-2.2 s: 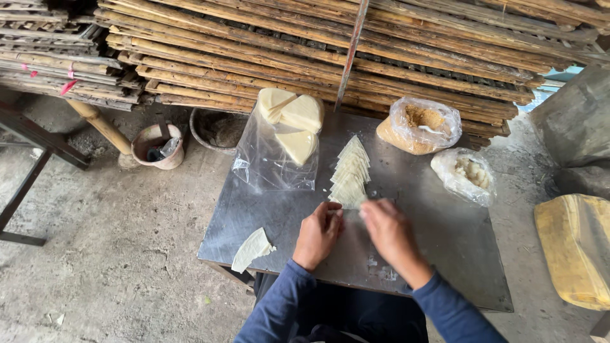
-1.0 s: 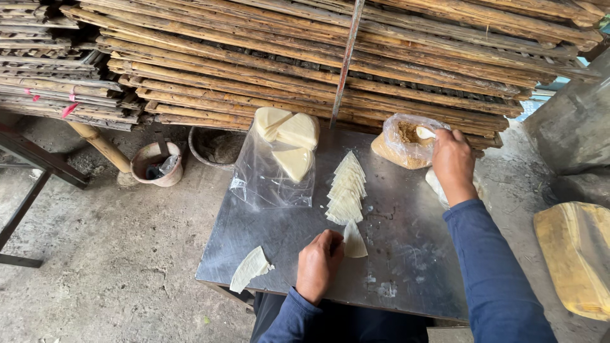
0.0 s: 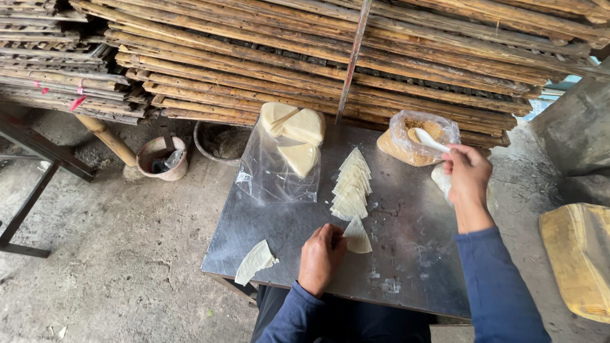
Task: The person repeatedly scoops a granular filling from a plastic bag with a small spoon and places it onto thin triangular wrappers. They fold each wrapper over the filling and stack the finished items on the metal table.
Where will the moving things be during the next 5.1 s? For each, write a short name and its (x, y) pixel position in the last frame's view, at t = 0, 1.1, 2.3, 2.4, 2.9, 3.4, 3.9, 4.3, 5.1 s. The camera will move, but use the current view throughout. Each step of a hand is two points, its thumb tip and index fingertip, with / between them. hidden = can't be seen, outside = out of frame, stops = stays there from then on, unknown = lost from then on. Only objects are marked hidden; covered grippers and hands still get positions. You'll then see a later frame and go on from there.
small white plastic spoon: (430, 141) (365, 241) (433, 139) (428, 135) (430, 140) stops
left hand: (344, 240)/(339, 232) (337, 238)/(335, 236) (341, 237)/(337, 231) (340, 237)/(338, 230) (345, 241)/(342, 232) (347, 245)/(346, 235) (350, 245)/(351, 238) (348, 247)/(351, 237) (352, 254)/(353, 237)
right hand: (453, 153)/(448, 148) (388, 253)/(380, 245) (452, 146)/(442, 140) (443, 141)/(433, 135) (372, 255)/(371, 242) (368, 248)/(365, 241) (362, 247)/(359, 236) (360, 254)/(358, 242) (361, 246)/(359, 237)

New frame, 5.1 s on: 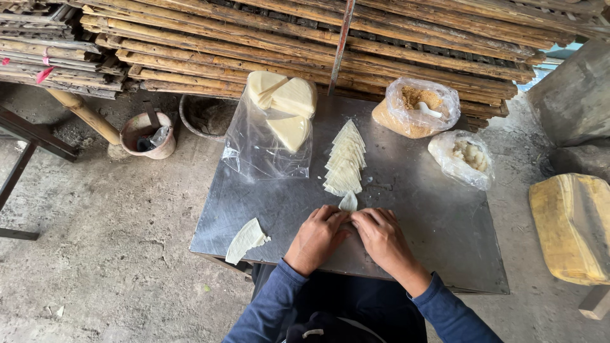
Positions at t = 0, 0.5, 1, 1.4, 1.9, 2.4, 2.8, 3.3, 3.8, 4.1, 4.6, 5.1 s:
thin triangular wrapper: (348, 207) (348, 209) (349, 208) (347, 204) (348, 204) (350, 200) (351, 198) (350, 212) (344, 208) (342, 208) (344, 205) (348, 242)
left hand: (346, 232)/(346, 215) (347, 208)/(344, 205) (344, 205)/(343, 201) (344, 209)/(342, 207) (346, 206)/(344, 201) (347, 201)/(343, 197) (347, 201)/(342, 195) (345, 215)/(341, 213) (335, 203)/(334, 193) (330, 202)/(330, 191) (328, 202)/(328, 191) (330, 194)/(328, 188)
right hand: (355, 223)/(353, 214) (356, 210)/(356, 207) (352, 220)/(352, 215) (353, 216)/(353, 207) (349, 212)/(350, 205) (354, 207)/(353, 199) (355, 204)/(355, 199) (356, 223)/(356, 217) (340, 226)/(353, 196) (337, 236)/(352, 200) (340, 222)/(353, 191) (356, 249)/(355, 238)

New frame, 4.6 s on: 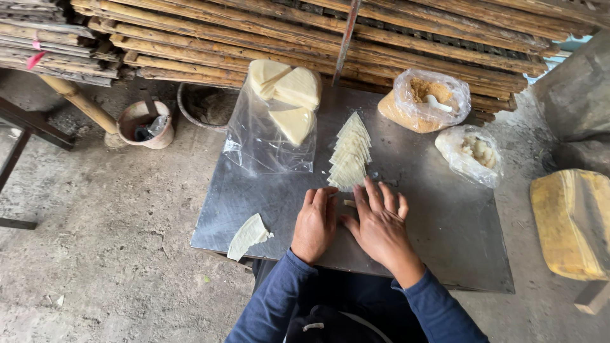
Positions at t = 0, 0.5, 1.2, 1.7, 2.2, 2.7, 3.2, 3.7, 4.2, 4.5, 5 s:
thin triangular wrapper: (349, 203) (352, 242) hidden hidden hidden hidden hidden hidden hidden hidden hidden
thin triangular wrapper: (347, 176) (347, 176) (347, 176) (348, 175) (343, 174) (343, 173) (392, 163) (347, 202) (352, 213) stops
left hand: (333, 200)/(333, 189) (334, 192)/(333, 185) (335, 186)/(332, 182) (334, 184)/(330, 184) (329, 188)/(333, 181) (329, 187)/(331, 181) (330, 184)/(330, 181) (336, 204)/(335, 200) (341, 219)/(335, 206) (340, 221)/(336, 214) (337, 222)/(335, 213)
right hand: (344, 220)/(358, 188) (361, 249)/(360, 237) (348, 309)/(342, 294) (348, 197)/(349, 183) (347, 183)/(346, 179) (349, 178)/(350, 177) (403, 158)/(402, 158) (345, 219)/(348, 217) (421, 170)/(423, 159) (445, 118)/(453, 105) (456, 112)/(451, 110)

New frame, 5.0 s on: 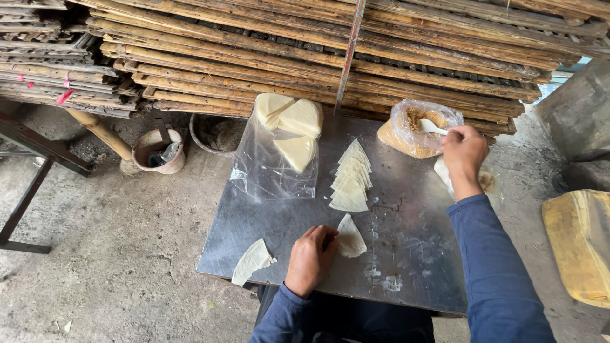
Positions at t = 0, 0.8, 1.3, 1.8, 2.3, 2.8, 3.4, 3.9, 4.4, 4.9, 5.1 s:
small white plastic spoon: (433, 128) (398, 188) (362, 239) (357, 241) (418, 164) (424, 130) stops
thin triangular wrapper: (350, 237) (350, 237) (350, 237) (350, 237) (350, 237) (350, 237) (345, 234) (343, 229) stops
right hand: (451, 133)/(447, 131) (429, 200)/(424, 194) (390, 249)/(385, 240) (384, 254)/(374, 245) (453, 186)/(452, 180) (438, 157)/(428, 134) (364, 249)/(361, 242) (355, 245)/(351, 236) (353, 248)/(348, 238) (351, 254)/(350, 241) (354, 245)/(350, 240)

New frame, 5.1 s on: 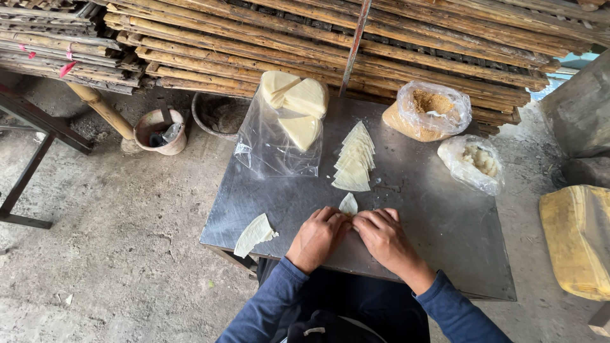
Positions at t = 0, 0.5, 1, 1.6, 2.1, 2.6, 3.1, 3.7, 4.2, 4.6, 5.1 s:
thin triangular wrapper: (349, 208) (349, 211) (352, 216) (355, 210) (353, 211) (354, 208) (353, 207) (352, 208) (354, 208) (350, 212) (345, 221)
left hand: (346, 227)/(345, 219) (345, 226)/(344, 219) (344, 217)/(347, 212) (349, 228)/(351, 217) (350, 220)/(347, 218) (349, 217)/(346, 212) (349, 212)/(344, 210) (347, 208)/(344, 204) (351, 211)/(346, 208) (343, 210)/(345, 201) (334, 201)/(336, 193)
right hand: (357, 228)/(354, 223) (357, 227)/(354, 220) (361, 221)/(359, 215) (354, 232)/(358, 224) (353, 227)/(357, 222) (355, 226)/(355, 217) (355, 222)/(354, 214) (358, 218)/(356, 212) (358, 215)/(357, 209) (351, 231)/(354, 212) (336, 254)/(349, 219)

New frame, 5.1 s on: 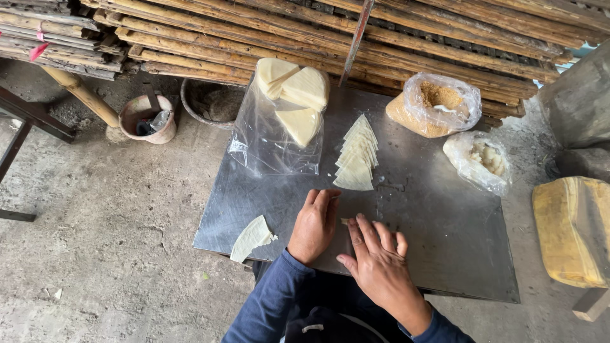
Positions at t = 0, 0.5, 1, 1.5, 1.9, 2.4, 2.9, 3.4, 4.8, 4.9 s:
small white plastic spoon: (443, 109) (443, 109) (443, 109) (443, 109) (443, 109) (443, 109) (443, 109) (443, 109) (450, 93) (450, 93)
thin triangular wrapper: (347, 222) (353, 206) (348, 307) hidden hidden hidden hidden hidden hidden hidden
thin triangular wrapper: (354, 176) (354, 176) (354, 176) (354, 176) (355, 174) (353, 164) (414, 171) (370, 205) (370, 216) (370, 216)
left hand: (335, 201)/(337, 192) (333, 201)/(334, 193) (332, 198)/(331, 193) (336, 183)/(331, 178) (347, 180)/(339, 178) (348, 179)/(344, 176) (346, 186)/(344, 184) (355, 205)/(349, 201) (356, 220)/(349, 211) (355, 219)/(348, 210)
right hand: (337, 256)/(351, 219) (357, 220)/(358, 198) (361, 309)/(358, 296) (352, 271)/(355, 269) (369, 270)/(365, 250) (360, 166)/(362, 163) (413, 168)/(414, 164) (361, 233)/(361, 222) (461, 97)/(461, 92) (459, 98)/(458, 92)

